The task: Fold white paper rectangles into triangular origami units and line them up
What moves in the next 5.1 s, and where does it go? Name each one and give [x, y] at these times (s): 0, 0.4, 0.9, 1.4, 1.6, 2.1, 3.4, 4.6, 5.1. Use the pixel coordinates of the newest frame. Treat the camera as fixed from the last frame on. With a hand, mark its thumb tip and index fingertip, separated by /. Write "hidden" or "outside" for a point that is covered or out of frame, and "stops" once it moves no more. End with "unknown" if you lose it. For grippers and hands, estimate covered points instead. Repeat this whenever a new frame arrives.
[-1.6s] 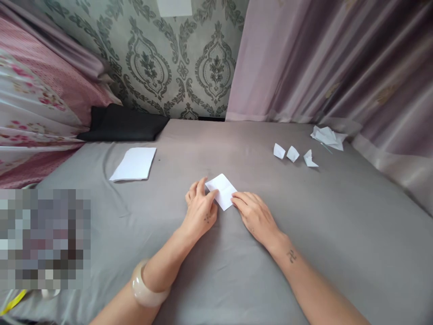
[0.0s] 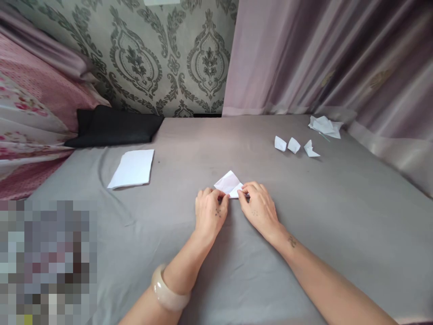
left hand: [226, 195]/[226, 199] [226, 195]/[225, 199] [226, 195]/[225, 199] [223, 195]/[218, 192] [223, 195]/[218, 191] [224, 195]/[216, 182] [226, 202]/[227, 196] stops
right hand: [241, 191]/[240, 195] [242, 190]/[241, 193] [241, 189]/[241, 193] [241, 190]/[243, 192] [241, 191]/[246, 194] [249, 193]/[245, 188] [242, 196]/[230, 191] [250, 200]/[233, 201] [255, 200]/[233, 196]

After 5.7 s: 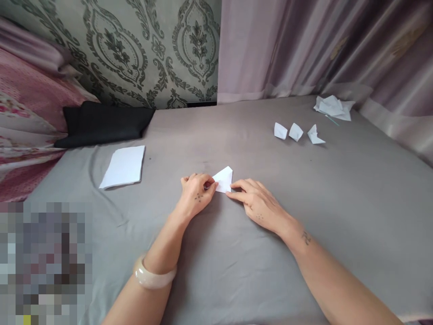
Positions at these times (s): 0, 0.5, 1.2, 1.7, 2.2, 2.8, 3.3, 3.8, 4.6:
white folded origami paper: [224, 180] [223, 180] [223, 178] [218, 180] [218, 180] [223, 182] [222, 183] [226, 188] [227, 187]
left hand: [216, 184]/[215, 187] [216, 183]/[214, 187] [214, 181]/[213, 186] [227, 212]/[225, 191] [228, 210]/[225, 192] [210, 201]/[214, 184] [213, 187]/[215, 185] [224, 196]/[227, 197] [227, 195]/[221, 179]
right hand: [243, 196]/[224, 196] [242, 195]/[224, 195] [239, 196]/[227, 198] [236, 197]/[223, 195] [235, 198]/[222, 195] [230, 204]/[222, 197] [227, 181]/[225, 176] [234, 191]/[230, 193] [236, 185]/[230, 178]

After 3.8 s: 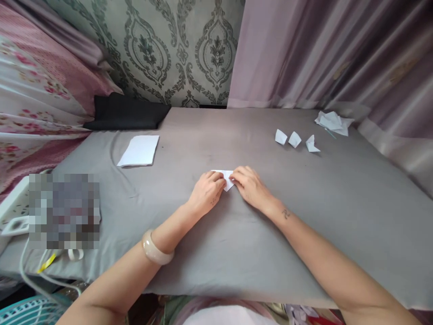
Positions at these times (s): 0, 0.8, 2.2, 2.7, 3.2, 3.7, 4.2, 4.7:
left hand: [224, 184]/[227, 187] [227, 185]/[223, 171] [218, 176]/[220, 179] [215, 177]/[219, 179] [214, 179]/[218, 183] [218, 191]/[222, 187] [219, 186]/[216, 190] [217, 178]/[214, 175]
right hand: [233, 182]/[229, 184] [235, 177]/[231, 171] [231, 177]/[230, 179] [235, 178]/[229, 180] [237, 182]/[230, 182] [227, 188]/[221, 176] [237, 181]/[236, 180] [238, 178]/[232, 166]

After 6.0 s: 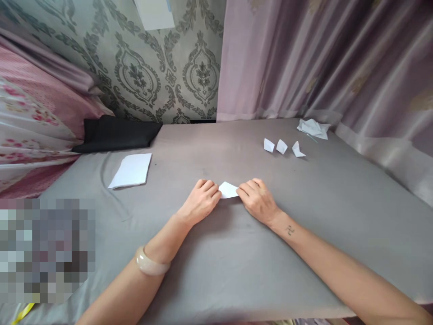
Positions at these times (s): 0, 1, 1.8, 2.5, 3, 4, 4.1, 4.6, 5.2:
left hand: [219, 195]/[217, 199] [214, 194]/[213, 198] [214, 194]/[211, 199] [217, 199]/[229, 196] [211, 202]/[221, 200] [221, 195]/[216, 192] [221, 198]/[217, 195] [225, 189]/[220, 179] [228, 190]/[230, 189]
right hand: [243, 191]/[238, 196] [238, 189]/[239, 194] [237, 189]/[242, 196] [240, 192]/[233, 191] [228, 206]/[226, 192] [237, 194]/[235, 191] [237, 194]/[236, 194] [239, 199]/[235, 192] [235, 199]/[236, 196]

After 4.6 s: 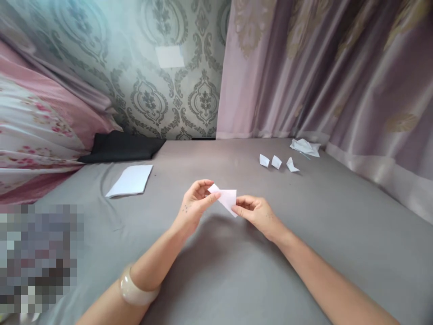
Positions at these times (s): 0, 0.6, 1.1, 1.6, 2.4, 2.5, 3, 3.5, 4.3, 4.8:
white folded origami paper: [225, 199] [228, 198] [227, 195] [228, 195] [227, 196] [227, 197] [226, 196] [227, 198] [229, 210] [223, 217]
left hand: [220, 195]/[215, 187] [223, 196]/[224, 196] [225, 199]/[227, 195] [227, 200]/[229, 195] [226, 201]/[229, 193] [225, 201]/[228, 192] [227, 201]/[228, 192] [227, 202]/[230, 193] [228, 203]/[233, 202] [220, 198]/[225, 204]
right hand: [233, 207]/[230, 201] [230, 207]/[231, 205] [236, 207]/[227, 201] [230, 210]/[225, 190] [231, 202]/[226, 189] [231, 202]/[225, 190] [229, 202]/[223, 193] [228, 199]/[225, 200] [231, 199]/[227, 206] [224, 204]/[227, 216]

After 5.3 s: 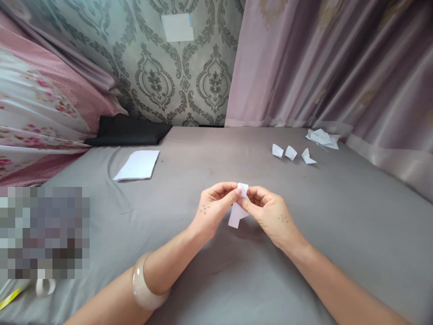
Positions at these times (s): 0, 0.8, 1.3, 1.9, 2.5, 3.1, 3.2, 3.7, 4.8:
white folded origami paper: [239, 207] [240, 213] [236, 215] [226, 217] [240, 219] [242, 219] [241, 220] [253, 210] [251, 196]
left hand: [241, 190]/[243, 190] [238, 193]/[236, 198] [237, 192]/[237, 196] [234, 190]/[228, 198] [243, 193]/[240, 201] [245, 194]/[240, 200] [246, 194]/[240, 200] [239, 196]/[246, 189] [250, 201]/[249, 200]
right hand: [237, 198]/[237, 196] [241, 194]/[239, 195] [246, 202]/[234, 193] [242, 208]/[228, 199] [241, 199]/[234, 202] [241, 200]/[235, 202] [241, 200]/[237, 203] [250, 194]/[249, 198] [250, 195]/[249, 191]

